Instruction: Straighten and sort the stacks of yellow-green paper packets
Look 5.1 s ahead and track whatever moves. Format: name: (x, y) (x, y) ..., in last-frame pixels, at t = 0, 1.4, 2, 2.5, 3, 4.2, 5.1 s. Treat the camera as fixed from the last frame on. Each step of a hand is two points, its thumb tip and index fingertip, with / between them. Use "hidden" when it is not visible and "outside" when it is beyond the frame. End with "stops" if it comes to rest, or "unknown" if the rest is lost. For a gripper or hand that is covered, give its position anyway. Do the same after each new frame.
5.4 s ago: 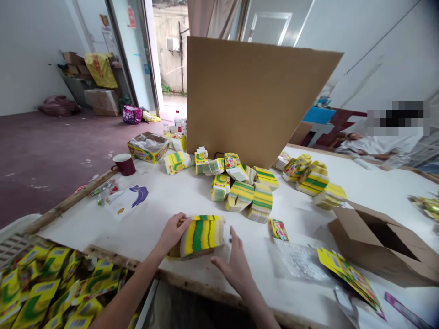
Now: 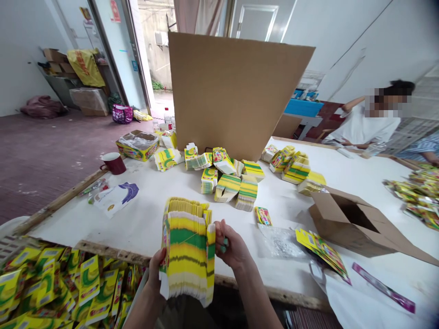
stack of yellow-green paper packets: (188, 249) hidden (171, 205) (166, 203) (173, 210) (187, 203) (192, 221)
small green cutter: (224, 245) hidden (201, 258) (214, 250) (227, 242) hidden hidden

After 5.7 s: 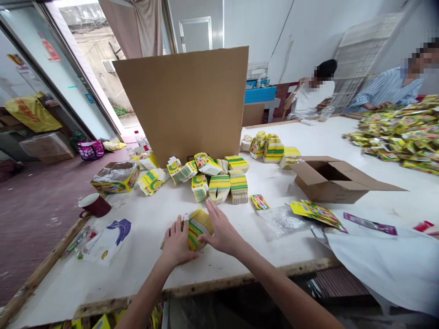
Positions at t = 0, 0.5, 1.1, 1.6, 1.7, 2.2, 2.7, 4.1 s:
stack of yellow-green paper packets: (195, 229) (194, 233) (190, 249) (195, 265) (194, 257) (195, 253) (197, 250) (193, 243)
left hand: (196, 254)/(187, 220) (197, 250)/(188, 222) (179, 242)/(195, 250) (193, 229)/(195, 238) (192, 226)/(194, 233) (191, 285)/(184, 235) (189, 273)/(179, 237) (172, 241)/(174, 245)
right hand: (196, 239)/(206, 202) (188, 235)/(191, 210) (218, 256)/(206, 213) (216, 259)/(191, 232) (216, 259)/(194, 228) (215, 262)/(193, 224) (219, 265)/(210, 218) (207, 227)/(209, 226)

